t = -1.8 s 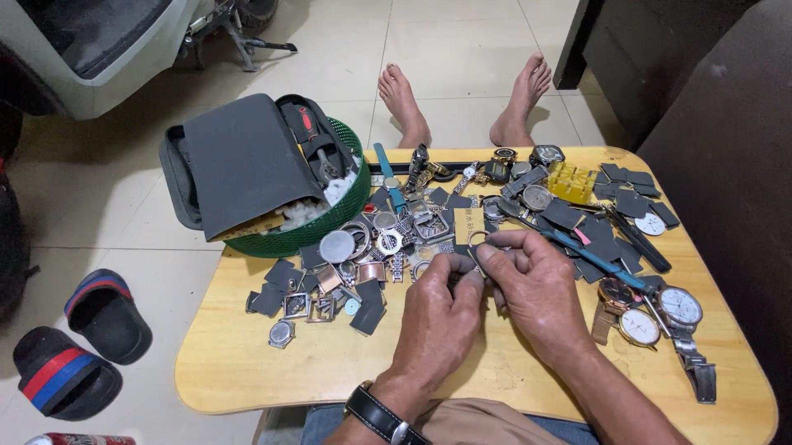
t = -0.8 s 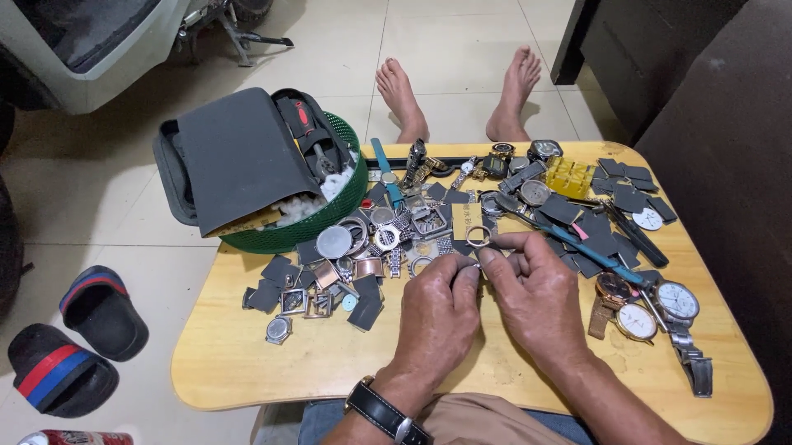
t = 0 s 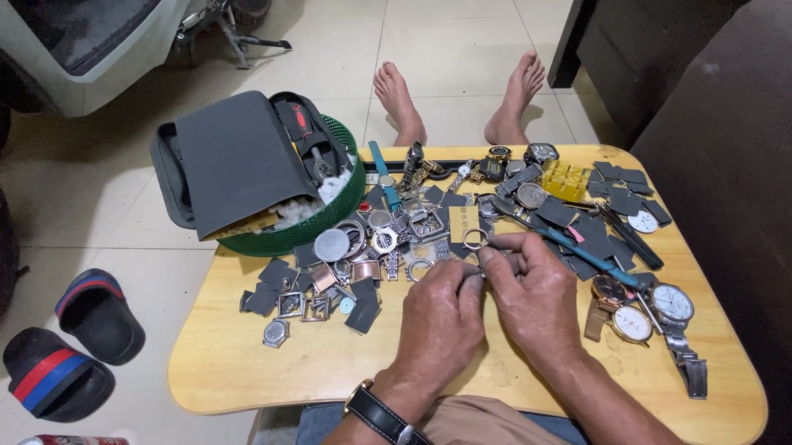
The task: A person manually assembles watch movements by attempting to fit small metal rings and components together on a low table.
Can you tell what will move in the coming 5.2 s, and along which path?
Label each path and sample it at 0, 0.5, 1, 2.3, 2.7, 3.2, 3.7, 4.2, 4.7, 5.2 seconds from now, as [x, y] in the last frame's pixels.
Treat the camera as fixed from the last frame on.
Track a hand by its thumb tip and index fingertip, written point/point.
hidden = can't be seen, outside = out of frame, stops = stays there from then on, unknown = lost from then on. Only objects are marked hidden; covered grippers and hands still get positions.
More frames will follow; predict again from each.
small dark sandpaper piece: [476, 260] [478, 260] [477, 261] [490, 255] [487, 256] [486, 253] [485, 257] [483, 255] [488, 254] [493, 256]
left hand: [476, 282]/[478, 290] [476, 284]/[480, 291] [475, 279]/[479, 285] [482, 284]/[488, 288] [478, 281]/[487, 281] [479, 284]/[484, 280] [475, 279]/[485, 276] [473, 276]/[483, 275] [478, 281]/[487, 280] [474, 275]/[483, 269]

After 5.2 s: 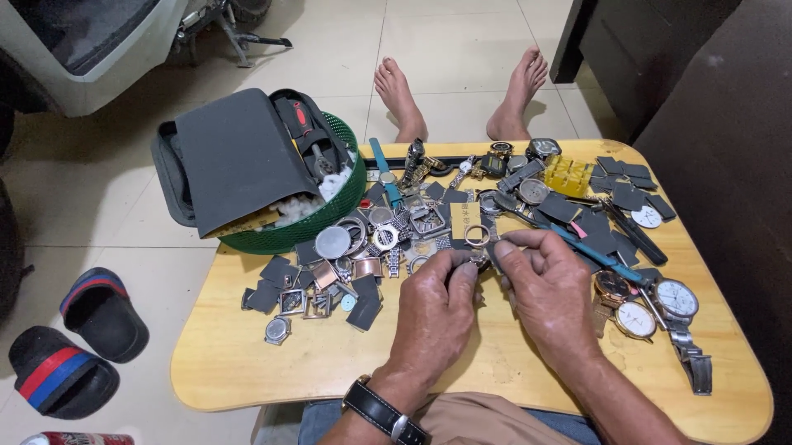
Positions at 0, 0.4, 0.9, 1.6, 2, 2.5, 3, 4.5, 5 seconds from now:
small dark sandpaper piece: [491, 252] [484, 251] [476, 260] [485, 251] [487, 251] [485, 257] [480, 252] [475, 257] [481, 267]
left hand: [473, 271]/[482, 265] [480, 278]/[482, 281] [477, 282]/[478, 280] [475, 276]/[484, 268] [480, 278]/[484, 279] [474, 269]/[482, 272] [475, 270]/[481, 272] [464, 262]/[470, 268] [469, 270]/[477, 273]
right hand: [500, 254]/[504, 241] [492, 250]/[498, 238] [490, 254]/[494, 245] [495, 253]/[496, 243] [497, 247]/[496, 240] [494, 257]/[493, 250] [490, 252]/[491, 244] [482, 249]/[484, 241] [483, 246]/[492, 229]

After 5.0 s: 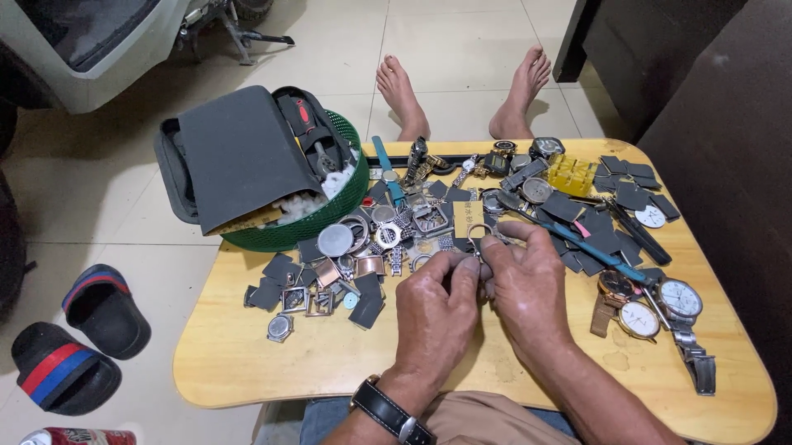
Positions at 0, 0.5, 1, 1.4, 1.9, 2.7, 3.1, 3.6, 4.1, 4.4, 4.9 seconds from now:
small silver watch case: [479, 262] [471, 260] [470, 258] [467, 253] [469, 253] [464, 269] [466, 255] [471, 267] stops
small dark sandpaper piece: [484, 266] [475, 253] [474, 251] [482, 252] [485, 269] [473, 254] [484, 249] [473, 255] stops
left hand: [472, 269]/[480, 273] [459, 260]/[473, 269] [459, 260]/[466, 266] [459, 255]/[470, 263] [459, 258]/[469, 264] [454, 259]/[458, 253] [455, 261]/[465, 264] [461, 265]/[469, 272] [458, 262]/[465, 266] [457, 262]/[465, 264] [464, 268]/[470, 277]
right hand: [486, 245]/[494, 228] [481, 249]/[482, 235] [480, 249]/[480, 236] [491, 247]/[488, 229] [488, 262]/[482, 233] [475, 270]/[468, 255] [484, 260]/[484, 229] [482, 254]/[472, 237] [475, 258]/[469, 237] [474, 256]/[468, 240] [478, 254]/[477, 235]

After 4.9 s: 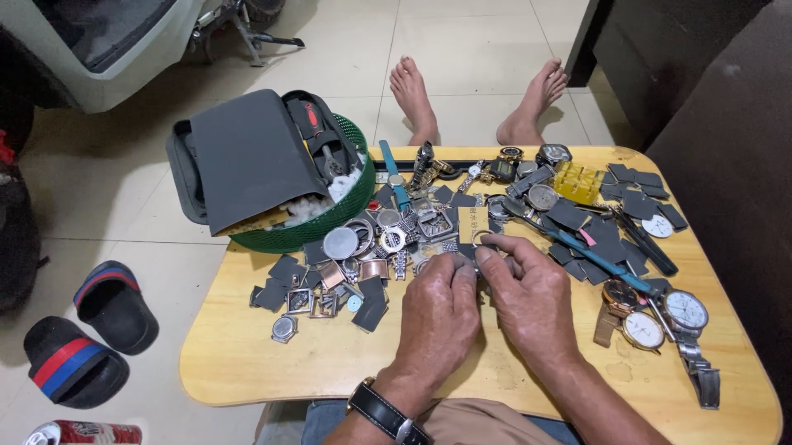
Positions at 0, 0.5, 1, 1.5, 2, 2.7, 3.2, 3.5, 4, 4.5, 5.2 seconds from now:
small silver watch case: [476, 268] [475, 266] [477, 266] [479, 272] [480, 273] [480, 274] [484, 275] [483, 274] [491, 278] [483, 271] [480, 270]
small dark sandpaper piece: [474, 257] [478, 264] [481, 270] [482, 262] [488, 258] [491, 264] [490, 271] [487, 273] [490, 268] stops
left hand: [468, 273]/[474, 282] [467, 271]/[470, 280] [467, 271]/[473, 279] [471, 273]/[475, 285] [464, 272]/[475, 281] [471, 270]/[479, 280] [479, 273]/[478, 292] [477, 279]/[482, 289] [483, 282]/[484, 288] [475, 271]/[477, 286] [473, 270]/[481, 283]
right hand: [482, 259]/[482, 241] [485, 266]/[485, 248] [485, 269]/[484, 252] [489, 263]/[489, 249] [494, 256]/[491, 247] [499, 262]/[493, 246] [493, 262]/[489, 248] [492, 263]/[491, 248] [496, 256]/[493, 249] [491, 259]/[486, 243] [491, 261]/[485, 245]

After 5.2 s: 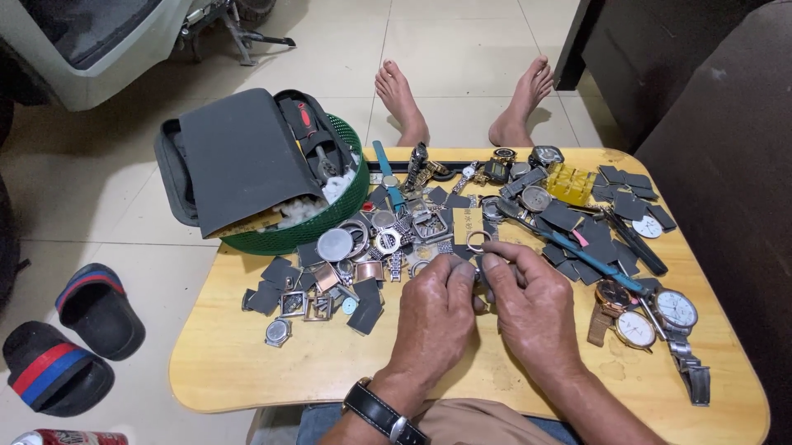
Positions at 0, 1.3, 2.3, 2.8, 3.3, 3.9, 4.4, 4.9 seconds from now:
small dark sandpaper piece: [481, 268] [486, 267] [480, 267] [484, 263] [484, 263] [474, 262] [466, 257] [468, 258]
left hand: [470, 272]/[479, 286] [473, 273]/[485, 283] [466, 272]/[479, 275] [473, 276]/[478, 284] [474, 277]/[479, 284] [469, 286]/[487, 272] [460, 275]/[461, 253] [460, 274]/[462, 254]

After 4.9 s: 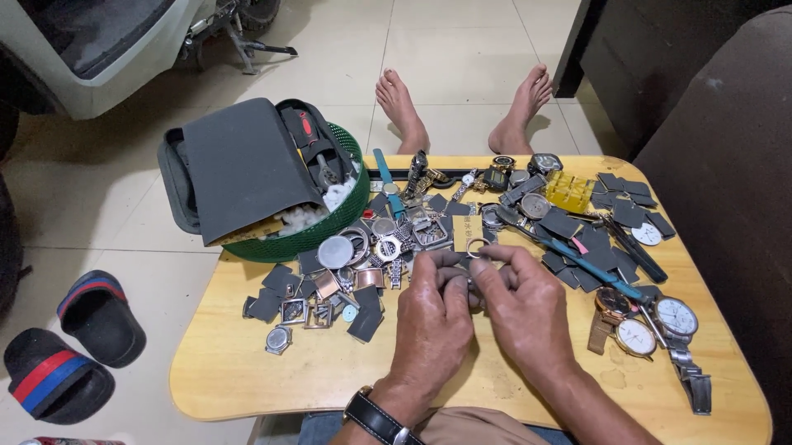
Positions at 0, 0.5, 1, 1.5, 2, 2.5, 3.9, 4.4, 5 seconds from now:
right hand: [475, 274]/[478, 259] [474, 271]/[477, 255] [477, 271]/[482, 256] [480, 272]/[474, 261] [487, 261]/[483, 258] [488, 261]/[486, 254] [482, 270]/[480, 265] stops

